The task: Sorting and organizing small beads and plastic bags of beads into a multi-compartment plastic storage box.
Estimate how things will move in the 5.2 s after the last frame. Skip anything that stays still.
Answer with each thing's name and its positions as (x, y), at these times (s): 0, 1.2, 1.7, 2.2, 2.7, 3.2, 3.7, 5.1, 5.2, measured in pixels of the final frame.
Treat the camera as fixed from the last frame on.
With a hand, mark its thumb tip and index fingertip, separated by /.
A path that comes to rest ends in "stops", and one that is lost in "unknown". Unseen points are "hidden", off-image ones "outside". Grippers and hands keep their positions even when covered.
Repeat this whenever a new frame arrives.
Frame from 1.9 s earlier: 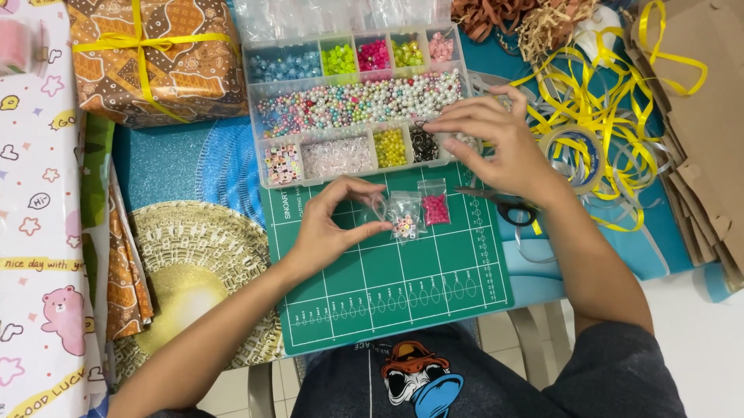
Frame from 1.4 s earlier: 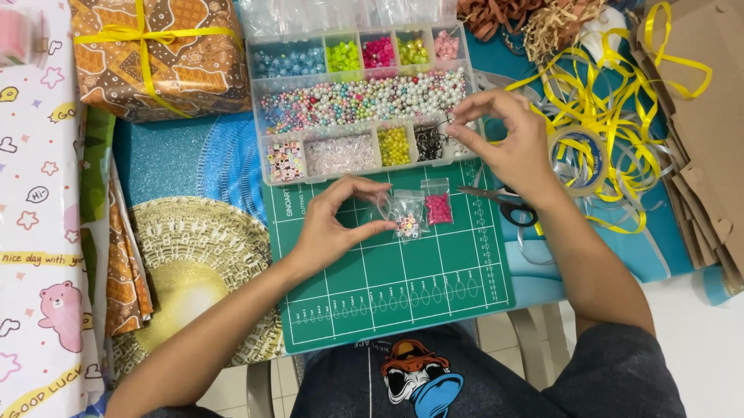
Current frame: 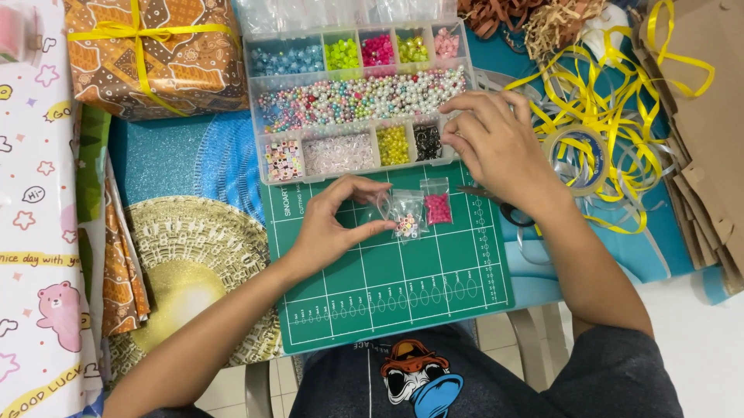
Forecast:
small clear zip bag for metal rings: (378, 204) (377, 203) (379, 204) (381, 205) (383, 212) (383, 213) (383, 212) (396, 202) (426, 192)
small metal key ring: hidden hidden hidden hidden (388, 211) (386, 212) hidden (396, 205) (426, 196)
left hand: (393, 227)/(386, 188) (393, 226)/(386, 188) (394, 227)/(387, 188) (394, 227)/(388, 191) (396, 229)/(389, 196) (395, 230)/(392, 198) (394, 233)/(391, 197) (390, 219)/(401, 232) (373, 205)/(394, 216)
right hand: (440, 136)/(451, 135) (432, 134)/(441, 134) (429, 144)/(442, 139) (433, 152)/(439, 151) (392, 213)/(398, 208) (393, 211)/(394, 205) (391, 208)/(391, 198) (413, 196)/(409, 161) (442, 191)/(432, 147)

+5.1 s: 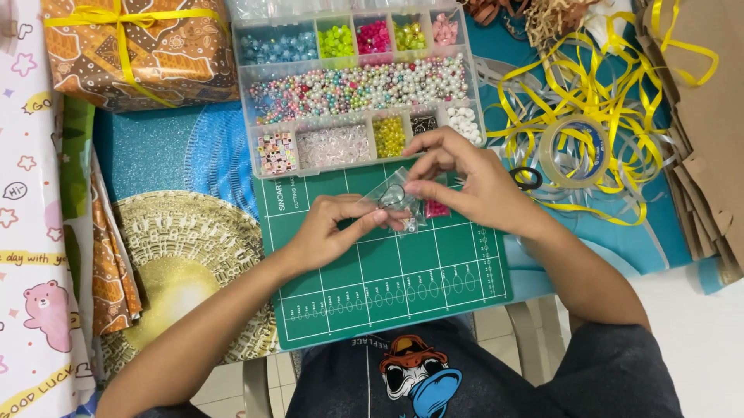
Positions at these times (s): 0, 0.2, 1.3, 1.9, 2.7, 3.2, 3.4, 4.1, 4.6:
small clear zip bag for metal rings: (393, 194) (424, 184) (437, 195) stops
small metal key ring: (393, 196) (425, 187) hidden hidden hidden hidden hidden hidden hidden
left hand: (387, 211)/(398, 224) (369, 197)/(391, 208) outside outside (398, 209)/(391, 197) (409, 220)/(396, 213) (405, 212)/(394, 215) (395, 201)/(389, 210) (397, 203)/(392, 209)
right hand: (411, 188)/(406, 151) (441, 181)/(430, 136) (444, 140)/(443, 133) (463, 125)/(460, 119) (418, 199)/(413, 189) (420, 205)/(416, 192) (420, 203)/(412, 193) stops

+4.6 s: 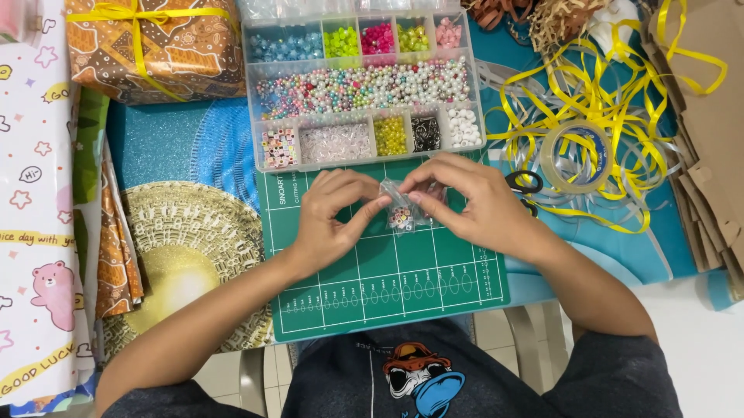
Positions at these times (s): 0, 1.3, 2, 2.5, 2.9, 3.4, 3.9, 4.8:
pinch of white pearl beads: hidden hidden hidden hidden (438, 105) (399, 171) (397, 170) (366, 203)
left hand: (390, 197)/(384, 203) (384, 192)/(406, 187) (374, 184)/(403, 180) (373, 184)/(401, 183) (373, 177)/(403, 176) (376, 177)/(402, 181) (378, 179)/(402, 181) (371, 175)/(401, 174)
right hand: (411, 193)/(404, 189) (393, 203)/(396, 199) (451, 98)/(433, 76) (445, 86)/(444, 77) (437, 113)/(437, 101) (399, 178)/(396, 148) (393, 176)/(380, 150) (410, 166)/(398, 148)

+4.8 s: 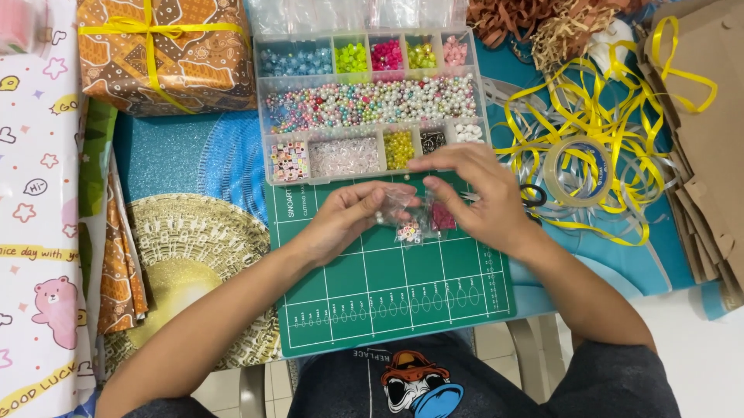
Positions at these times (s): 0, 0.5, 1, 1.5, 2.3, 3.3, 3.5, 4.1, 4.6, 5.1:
right hand: (426, 180)/(415, 162) (412, 168)/(407, 176) (408, 175)/(408, 174) (414, 183)/(405, 177) (427, 117)/(420, 93) (419, 179)/(406, 171) (416, 177)/(406, 165) (409, 183)/(399, 172) (411, 181)/(398, 145) (433, 106)/(412, 95)

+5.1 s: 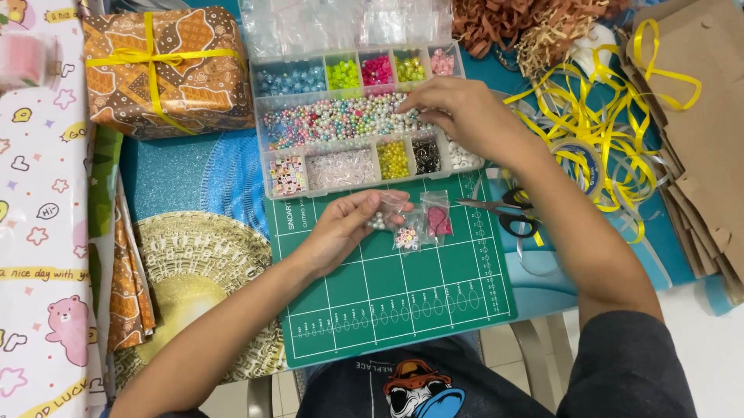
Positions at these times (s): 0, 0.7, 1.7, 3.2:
right hand: (420, 119)/(399, 109) (402, 125)/(393, 117) (403, 189)/(394, 181) (393, 128)/(378, 124)

